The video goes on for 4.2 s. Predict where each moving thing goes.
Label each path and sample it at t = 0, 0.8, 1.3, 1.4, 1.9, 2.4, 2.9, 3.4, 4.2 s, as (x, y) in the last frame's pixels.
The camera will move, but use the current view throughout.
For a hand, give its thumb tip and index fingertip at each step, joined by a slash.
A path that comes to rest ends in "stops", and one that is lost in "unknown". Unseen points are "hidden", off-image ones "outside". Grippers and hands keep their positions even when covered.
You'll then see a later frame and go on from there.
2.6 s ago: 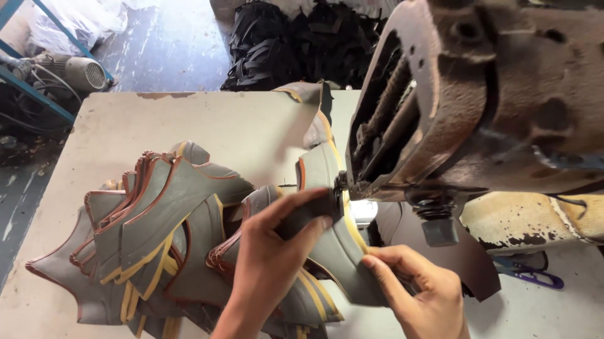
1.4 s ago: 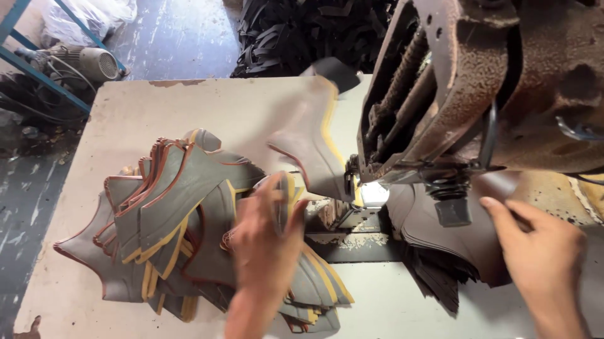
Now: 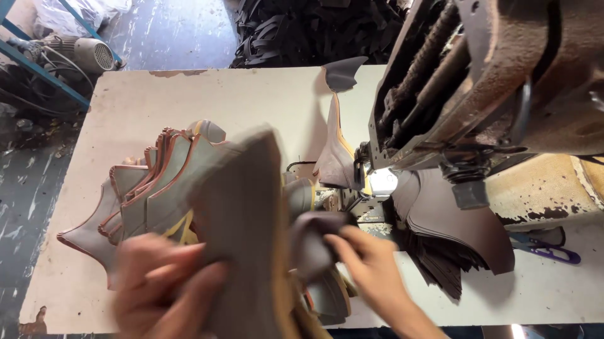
gray shoe panel with yellow trim: (247, 240) (230, 257) (333, 272) (340, 295) (350, 281) (341, 263) (341, 246) (351, 189) (342, 170)
dark brown lining piece: (316, 240) (284, 231) hidden hidden hidden hidden hidden hidden hidden
dark brown lining piece: hidden hidden hidden hidden hidden hidden hidden (490, 233) (434, 200)
left hand: (214, 267)/(189, 254) (182, 242)/(198, 220) (310, 243)/(313, 221) (310, 243)/(327, 226) (340, 244)/(344, 233) (356, 223)/(359, 195) (349, 187)/(344, 174) (353, 195)/(344, 157) (357, 187)/(353, 179)
right hand: (334, 243)/(338, 244) (301, 249)/(308, 259) (353, 273)/(350, 270) (363, 296)/(366, 293) (381, 301)/(372, 294) (357, 296)/(354, 285) (369, 264)/(364, 262) (395, 235)/(389, 230) (434, 209)/(423, 202)

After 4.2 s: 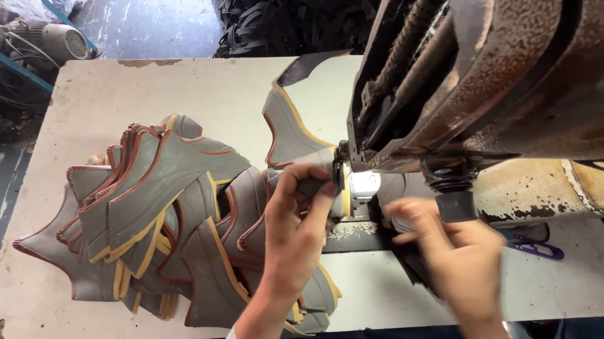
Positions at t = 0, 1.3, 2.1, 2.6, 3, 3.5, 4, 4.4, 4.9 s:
gray shoe panel with yellow trim: (307, 278) (317, 278) (327, 270) (320, 251) (322, 203) (316, 157) (303, 132) (313, 135) (313, 135)
gray shoe panel with yellow trim: hidden (269, 227) (269, 227) (269, 227) (269, 227) (269, 227) (269, 227) (287, 239) (246, 256)
dark brown lining piece: (415, 202) (352, 252) hidden hidden hidden hidden hidden hidden hidden
dark brown lining piece: hidden hidden hidden hidden hidden (459, 227) (459, 227) (473, 209) (376, 251)
left hand: (334, 191)/(330, 181) (290, 295)/(286, 265) (320, 237)/(335, 207) (321, 195)/(325, 176) (328, 223)/(327, 185) (330, 224)/(321, 182) (329, 183)/(323, 169) (296, 209)/(266, 185) (229, 256)/(198, 206)
right hand: (415, 212)/(404, 204) (332, 291)/(314, 283) (348, 302)/(344, 291) (344, 274)/(341, 272) (366, 232)/(361, 233) (351, 247)/(343, 239) (441, 196)/(434, 184) (489, 195)/(497, 191) (411, 267)/(407, 257)

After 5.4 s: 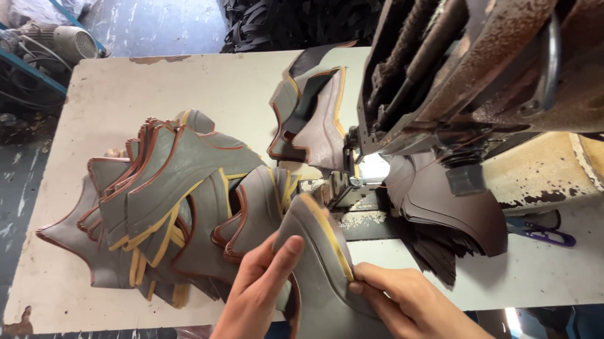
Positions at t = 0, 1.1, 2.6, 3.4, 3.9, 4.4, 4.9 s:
gray shoe panel with yellow trim: (321, 278) (331, 227) (322, 135) (337, 159) stops
gray shoe panel with yellow trim: (260, 217) (260, 217) (260, 217) (260, 245) (330, 267) (335, 250) (334, 224)
dark brown lining piece: (458, 207) (458, 207) (458, 211) (364, 227) hidden hidden hidden
left hand: (296, 241)/(310, 225) (339, 193)/(334, 158) (336, 159)/(328, 146) (260, 272)/(259, 230) (311, 230)/(329, 207) (339, 206)/(347, 181) (337, 190)/(336, 159)
right hand: (360, 285)/(361, 284) (363, 246)/(354, 243) (483, 176)/(494, 158) (402, 241)/(394, 233) (366, 286)/(358, 273) (354, 283)/(349, 277) (363, 246)/(357, 244)

